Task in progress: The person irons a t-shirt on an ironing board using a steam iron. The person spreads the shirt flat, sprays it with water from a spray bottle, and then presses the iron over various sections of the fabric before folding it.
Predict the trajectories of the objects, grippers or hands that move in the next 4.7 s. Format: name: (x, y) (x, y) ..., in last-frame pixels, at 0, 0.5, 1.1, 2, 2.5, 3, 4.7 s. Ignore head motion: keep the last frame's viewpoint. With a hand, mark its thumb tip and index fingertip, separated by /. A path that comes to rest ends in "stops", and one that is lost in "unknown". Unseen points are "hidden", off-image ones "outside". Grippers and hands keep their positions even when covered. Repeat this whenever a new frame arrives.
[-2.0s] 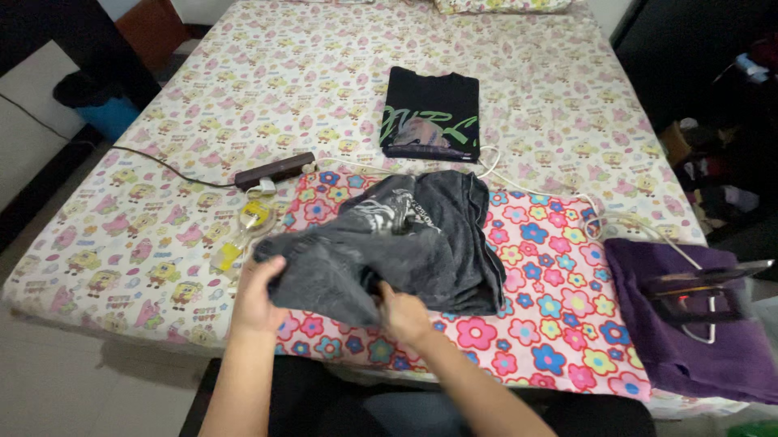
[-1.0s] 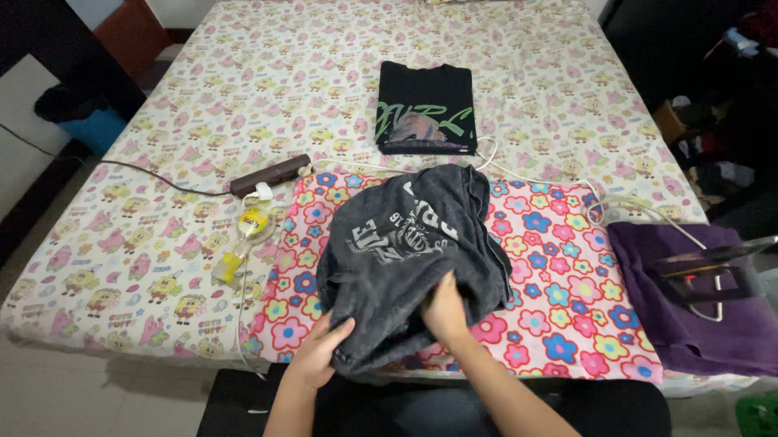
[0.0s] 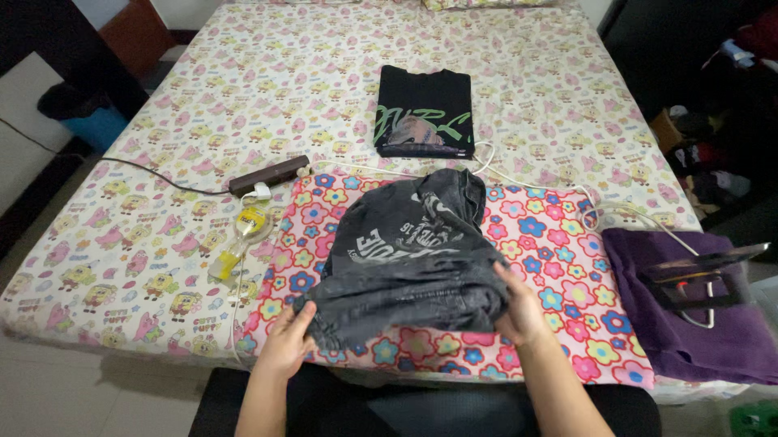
dark gray acid-wash t-shirt: (411, 261) (420, 260) (358, 275) (348, 294) (306, 175) (298, 75) (468, 38)
left hand: (309, 305)/(319, 304) (277, 278)/(292, 279) (185, 311)/(160, 312) (447, 280)/(428, 271) unknown
right hand: (497, 265)/(472, 258) (620, 267)/(592, 248) (549, 250)/(548, 246) (459, 284)/(464, 257) (474, 246)/(468, 232) outside outside

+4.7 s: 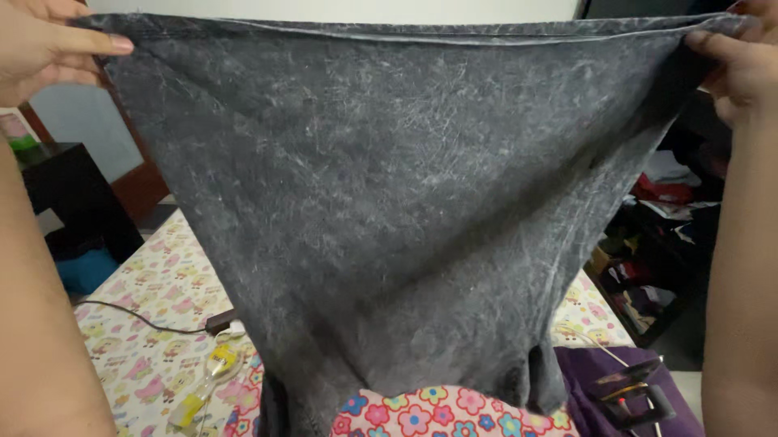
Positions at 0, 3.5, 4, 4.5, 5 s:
dark gray acid-wash t-shirt: (401, 200) hidden (305, 224) (223, 224) (381, 345)

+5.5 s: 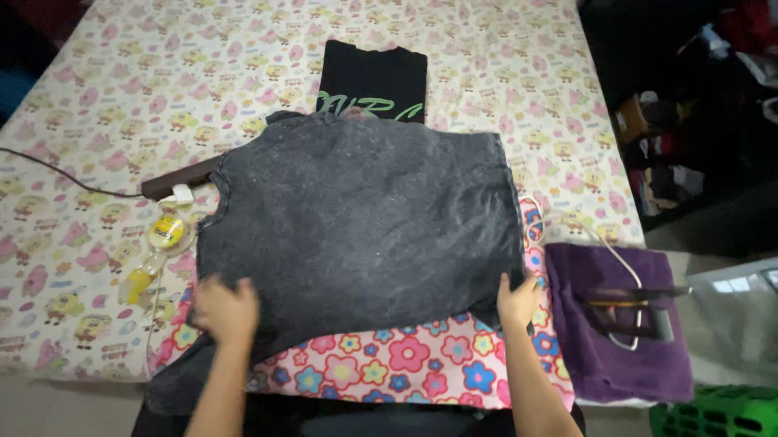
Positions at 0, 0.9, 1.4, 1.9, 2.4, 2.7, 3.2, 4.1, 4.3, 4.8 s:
dark gray acid-wash t-shirt: (362, 231) (367, 244) (367, 257) (369, 259) (363, 249) (362, 250) (362, 251) (345, 254) stops
clear spray bottle with yellow nozzle: (158, 249) (158, 249) (158, 249) (158, 249) (158, 249) (158, 249) (158, 249) (158, 249) (158, 249) (91, 235)
left hand: (253, 285)/(222, 284) (183, 349)/(184, 348) (194, 325)/(180, 336) (169, 336)/(169, 348) (161, 388)/(181, 385) (164, 414)/(164, 413) (171, 341)/(167, 331) (254, 281)/(242, 250) (193, 269)/(165, 244) (89, 273)/(80, 248)
right hand: (504, 274)/(532, 267) (548, 328)/(565, 318) (538, 343)/(541, 331) (539, 361)/(538, 343) (551, 349)/(547, 335) (555, 363)/(548, 353) (540, 367)/(537, 354) (270, 291)/(274, 257) (237, 285)/(244, 246) (177, 280)/(179, 234)

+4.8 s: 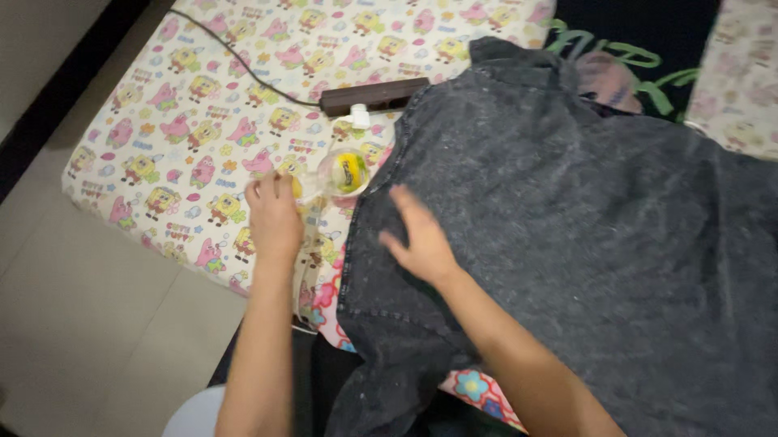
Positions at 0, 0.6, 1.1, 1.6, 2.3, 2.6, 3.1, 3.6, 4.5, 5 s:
dark gray acid-wash t-shirt: (565, 249) (565, 249) (565, 249) (565, 249) (555, 264) (550, 267) (559, 284) stops
clear spray bottle with yellow nozzle: (328, 178) outside outside outside (618, 396) (598, 388) outside (736, 389) (556, 389) (294, 265)
left hand: (293, 206)/(290, 178) (566, 388)/(605, 373) (508, 336)/(489, 288) (424, 305)/(386, 267) (339, 269)/(335, 273) (328, 269)/(319, 273) (350, 258)/(336, 247) (335, 274)/(323, 264) (424, 347)/(417, 312) (331, 270)/(272, 247)
right hand: (379, 242)/(391, 191) (583, 407)/(552, 362) outside outside/(775, 333) (566, 344)/(561, 328) (548, 358)/(543, 337) outside (708, 315)/(716, 303) (494, 354)/(505, 312) (374, 358)/(387, 273)

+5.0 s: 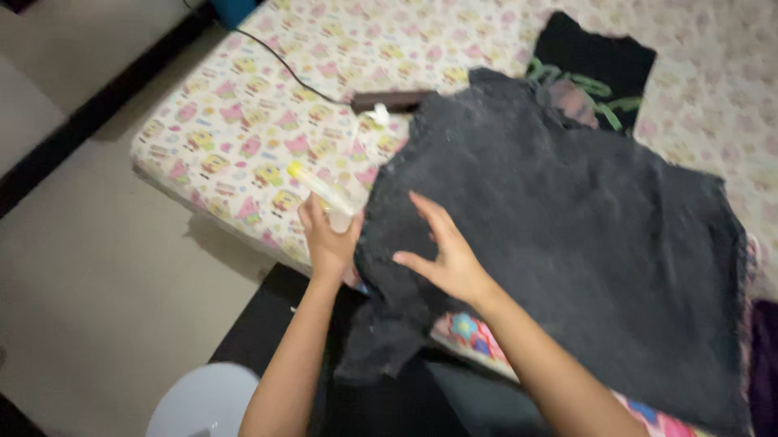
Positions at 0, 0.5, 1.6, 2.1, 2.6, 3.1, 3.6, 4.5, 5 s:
dark gray acid-wash t-shirt: (547, 237) (547, 237) (547, 237) (547, 237) (535, 222) (519, 212) (516, 213) (526, 231) (526, 231)
clear spray bottle with yellow nozzle: (331, 204) (291, 160) hidden (284, 153) stops
black and silver iron with white cord: hidden hidden outside (754, 297) (446, 223) (425, 245) (425, 203) (454, 229) (516, 313)
left hand: (358, 216)/(313, 190) (312, 180)/(288, 159) (469, 294)/(465, 255) (394, 248)/(367, 223) (366, 228)/(352, 226) (385, 181)/(374, 186) (379, 175)/(373, 173) (388, 206)/(383, 205) (461, 267)/(453, 236)
right hand: (396, 264)/(411, 198) (383, 257)/(383, 223) outside (737, 310)/(768, 315) (433, 225)/(453, 216) (420, 251)/(437, 237) (416, 205)/(434, 194) (445, 235)/(461, 225) (509, 315)/(525, 301)

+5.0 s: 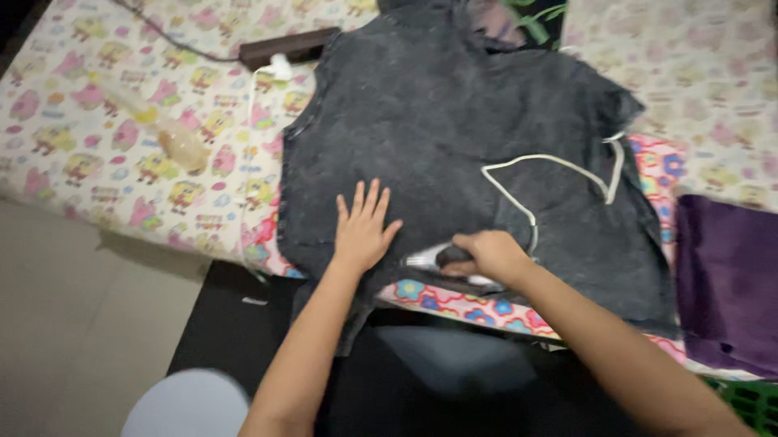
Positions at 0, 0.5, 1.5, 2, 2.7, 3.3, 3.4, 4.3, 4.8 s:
black and silver iron with white cord: (456, 263) (495, 300) (377, 175) (371, 112) (358, 168) (518, 201) (489, 223) (508, 264) (633, 276)
left hand: (395, 223)/(382, 191) (388, 239)/(377, 202) (294, 138)/(279, 136) (287, 140)/(276, 128) (314, 141)/(300, 125) (389, 196)/(373, 164) (384, 197)/(365, 165) (467, 207)/(454, 172) (482, 234)/(476, 197)
right hand: (449, 265)/(465, 247) (488, 301)/(501, 280) (370, 174)/(382, 155) (355, 111)/(375, 99) (350, 155)/(370, 144) (510, 192)/(528, 186) (486, 224)/(495, 215) (506, 257)/(526, 249) (620, 267)/(634, 253)

